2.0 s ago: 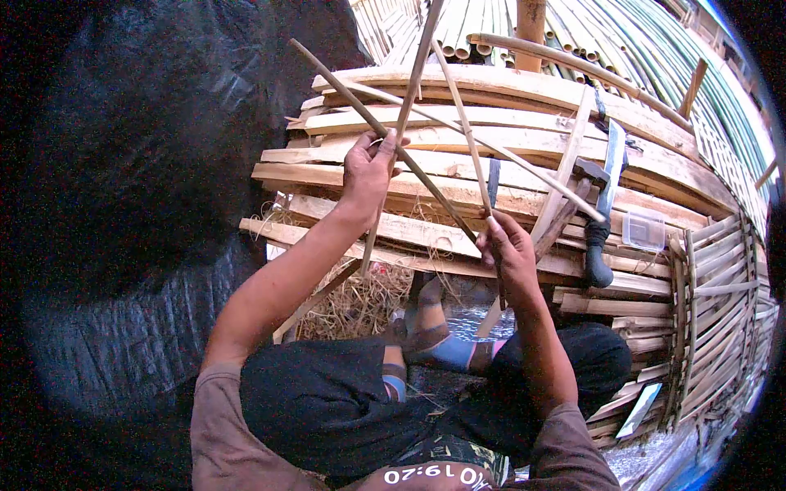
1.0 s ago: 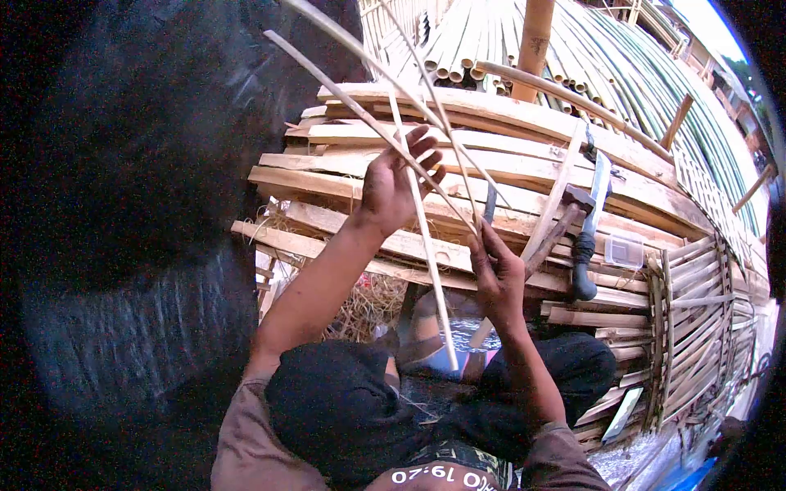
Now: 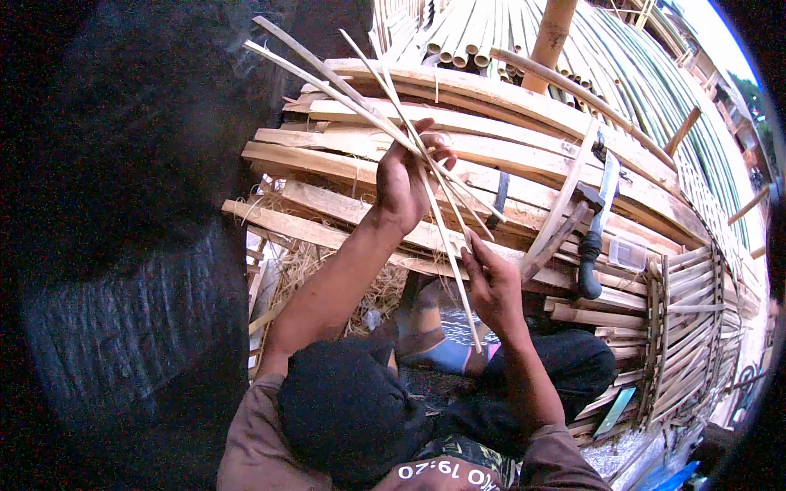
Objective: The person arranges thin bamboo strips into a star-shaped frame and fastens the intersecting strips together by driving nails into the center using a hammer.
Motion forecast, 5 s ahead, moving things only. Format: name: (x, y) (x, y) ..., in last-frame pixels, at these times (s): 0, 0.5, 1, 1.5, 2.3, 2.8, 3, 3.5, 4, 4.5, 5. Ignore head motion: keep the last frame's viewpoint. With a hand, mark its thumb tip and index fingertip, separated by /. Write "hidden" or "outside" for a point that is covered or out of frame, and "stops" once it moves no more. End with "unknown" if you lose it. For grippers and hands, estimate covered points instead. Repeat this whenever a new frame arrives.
darker thin bamboo strip: (383, 119) (399, 118) (432, 108) (447, 124) (451, 142) (457, 155) (475, 155) (526, 175) (437, 159) (423, 160) (423, 160)
pale thin bamboo strip: (432, 199) (428, 186) (418, 197) (419, 194) (427, 191) (428, 187) (426, 182) (423, 183) (408, 190) stops
narrow thin bamboo strip: (411, 133) (417, 135) (415, 132) (407, 135) (413, 144) (423, 141) (421, 139) (420, 137) (477, 152) (467, 172) (470, 159)
thin bamboo strip with frayed end: (383, 125) (387, 133) (385, 134) (378, 158) (404, 168) (412, 162) (407, 157) (404, 154) (454, 156) (457, 187) (463, 169)
left hand: (408, 130)/(428, 122) (405, 128)/(436, 122) (409, 128)/(440, 119) (418, 128)/(456, 124) (431, 134)/(471, 139) (430, 135)/(468, 133) (423, 135)/(462, 128) (374, 126)/(446, 115) (382, 119)/(418, 131) (390, 136)/(386, 136) (415, 229)/(398, 201)
right hand: (464, 255)/(468, 231) (468, 261)/(471, 238) (473, 262)/(477, 231) (478, 268)/(479, 239) (485, 271)/(485, 248) (488, 271)/(493, 250) (478, 277)/(483, 253) (472, 269)/(479, 248) (505, 265)/(512, 251) (495, 278)/(501, 269) (477, 254)/(499, 235)

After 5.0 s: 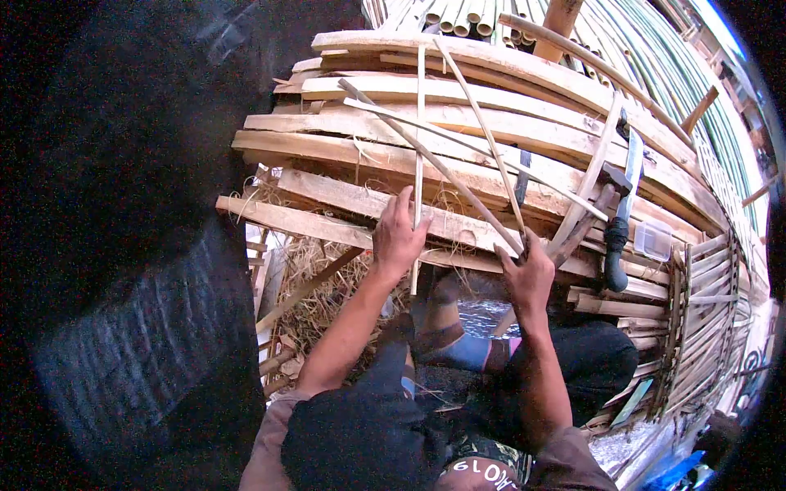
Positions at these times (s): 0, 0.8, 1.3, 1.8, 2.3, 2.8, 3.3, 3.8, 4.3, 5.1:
darker thin bamboo strip: (436, 162) (436, 162) (436, 162) (436, 162) (436, 162) (436, 162) (439, 145) (425, 145) (387, 92) (438, 81)
pale thin bamboo strip: (419, 169) (430, 154) (435, 165) (435, 165) (435, 165) (437, 164) (432, 160) (428, 161) (426, 150) (418, 112)
narrow thin bamboo strip: (489, 137) (475, 119) (443, 150) (447, 150) (445, 140) (440, 136) (460, 110) (427, 96) (407, 68) (485, 69)
thin bamboo strip with frayed end: (481, 150) (464, 134) (458, 171) (447, 157) (442, 141) (439, 136) (426, 103) (412, 94) (372, 70) (470, 10)
left hand: (428, 218)/(408, 187) (425, 197)/(417, 175) (412, 183)/(394, 156) (409, 178)/(403, 166) (402, 167)/(393, 154) (436, 192)/(424, 183) (439, 195)/(435, 190) (439, 196)/(436, 191) (433, 177)/(431, 177) (434, 173)/(418, 167)
right hand: (500, 247)/(524, 225) (520, 224)/(527, 213) (494, 253)/(499, 238) (481, 238)/(484, 229) (466, 218)/(470, 194) (463, 212)/(466, 189) (473, 194)/(483, 181) (453, 159)/(467, 154) (453, 140)/(465, 142) (457, 146)/(456, 161)

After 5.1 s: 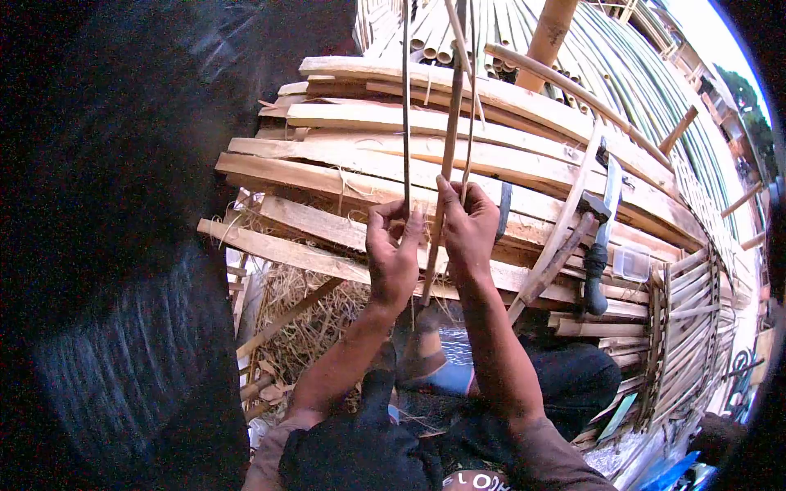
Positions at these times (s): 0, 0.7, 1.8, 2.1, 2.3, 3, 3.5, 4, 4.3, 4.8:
darker thin bamboo strip: (451, 141) (364, 148) (243, 164) (423, 183) (491, 198) (479, 211) stops
pale thin bamboo strip: (407, 147) (348, 141) (277, 175) (435, 205) (483, 227) (463, 221) (467, 221) (473, 227) stops
narrow thin bamboo strip: (473, 104) (459, 77) (367, 118) (375, 145) stops
thin bamboo strip with frayed end: (461, 43) (419, 31) (376, 103) stops
left hand: (420, 208)/(404, 202) (370, 220)/(349, 211) (278, 303)/(250, 290) (410, 260)/(394, 237) (465, 263)/(459, 247) (445, 242)/(448, 238) stops
right hand: (442, 181)/(440, 196) (449, 165)/(438, 166) (366, 161)/(381, 144) (455, 202)/(435, 204) (469, 243)/(470, 231) (454, 236)/(453, 229) (459, 237)/(461, 231) (469, 237)/(468, 230) (472, 234)/(469, 230) (471, 241)/(470, 237)

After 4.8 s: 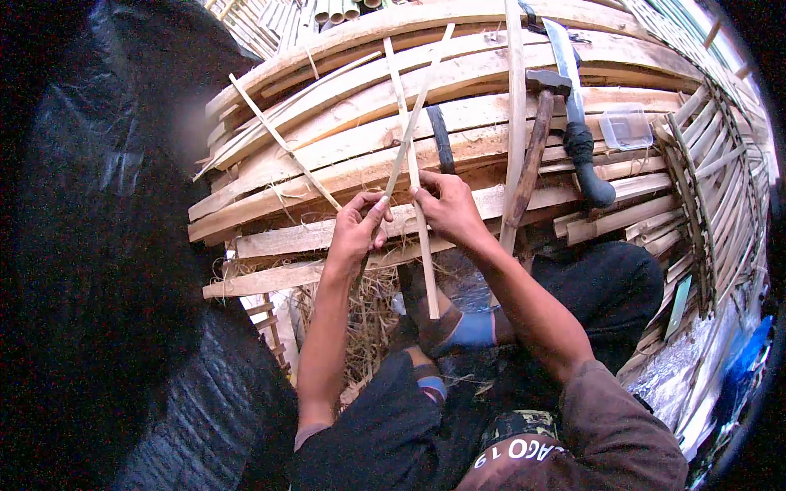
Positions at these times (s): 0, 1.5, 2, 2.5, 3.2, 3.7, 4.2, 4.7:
hammer with wooden handle: (540, 133) (551, 131) (505, 134) (440, 170) (443, 164) (447, 162) (442, 155) (460, 146)
left hand: (384, 200)/(389, 198) (389, 204)/(392, 184) stops
right hand: (413, 190)/(414, 185) (541, 147)/(542, 152) (517, 202)/(526, 182) (476, 214)/(475, 179) (475, 213)/(472, 182) (479, 213)/(476, 182) (470, 218)/(472, 184) (483, 216)/(491, 182)

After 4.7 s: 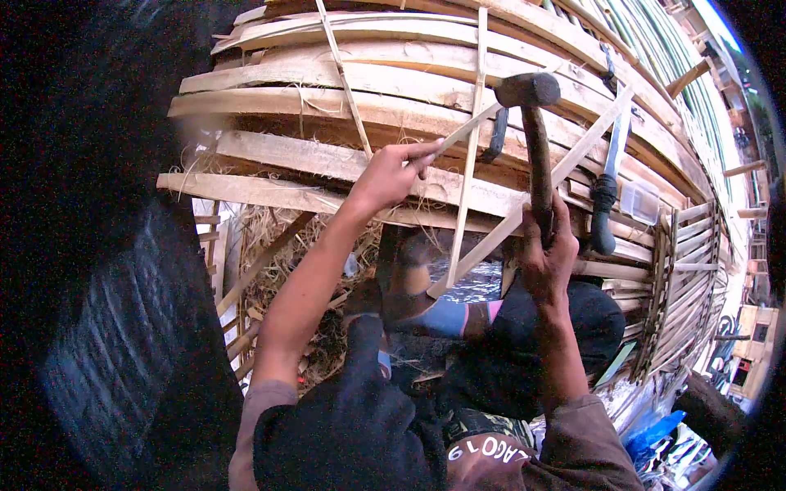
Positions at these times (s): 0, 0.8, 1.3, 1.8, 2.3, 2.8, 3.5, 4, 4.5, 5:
darker thin bamboo strip: (461, 131) (402, 81) (443, 102) (449, 119) (445, 122) (440, 129) (443, 126) (443, 103) (406, 99) (354, 56)
pale thin bamboo strip: (473, 147) (371, 81) (451, 123) (455, 137) (455, 137) (455, 137) (455, 137) (453, 160) (368, 110) (392, 98)
hammer with wooden handle: (537, 145) (567, 201) (561, 204) (516, 153) (499, 131) (478, 156) (503, 152) (570, 149) (569, 194) (584, 174)
left hand: (429, 162)/(438, 144) (365, 141)/(387, 113) (409, 148)/(407, 125) (419, 164)/(428, 139) (415, 165)/(425, 139) (410, 166)/(425, 139) (413, 164)/(429, 139) (417, 160)/(413, 132) (383, 154)/(398, 130) (346, 124)/(336, 93)
right hand: (526, 215)/(545, 189) (545, 253)/(554, 236) (542, 255)/(551, 238) (518, 214)/(532, 183) (510, 195)/(524, 159) (491, 207)/(500, 175) (505, 214)/(524, 179) (551, 218)/(562, 193) (553, 251)/(559, 233) (580, 216)/(600, 199)

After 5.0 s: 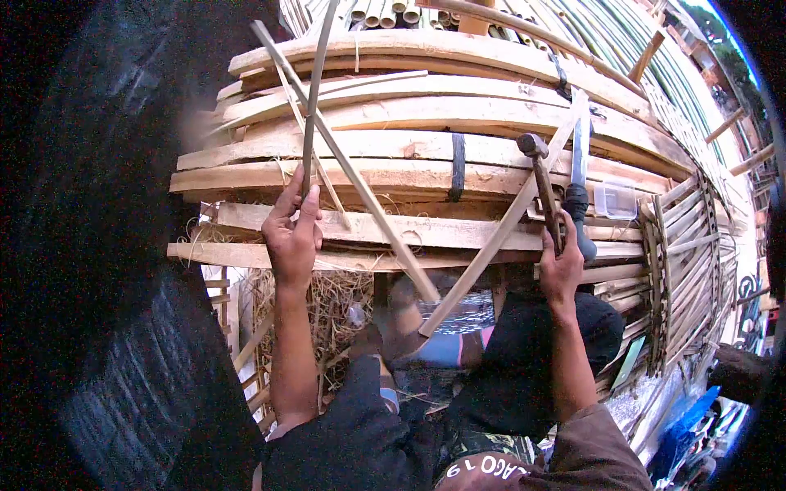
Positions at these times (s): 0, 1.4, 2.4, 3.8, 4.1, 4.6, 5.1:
darker thin bamboo strip: (309, 135) (411, 166) (343, 154) (307, 170) stops
pale thin bamboo strip: (346, 166) (402, 138) (335, 129) (309, 154) (303, 155) (311, 154) (311, 153)
narrow thin bamboo strip: (307, 137) (307, 137) (297, 172) (300, 179) stops
thin bamboo strip with frayed end: (313, 93) (313, 93) (305, 134) (299, 155) stops
left hand: (313, 195)/(302, 168) (343, 196)/(311, 183) (338, 245)/(322, 221) (328, 246)/(321, 242) (310, 245)/(305, 241) (303, 240)/(296, 234) (305, 240)/(296, 229)
right hand: (547, 231)/(564, 209) (461, 255)/(461, 239) (417, 185)/(418, 173) (384, 203)/(384, 189) (373, 205)/(373, 189) stops

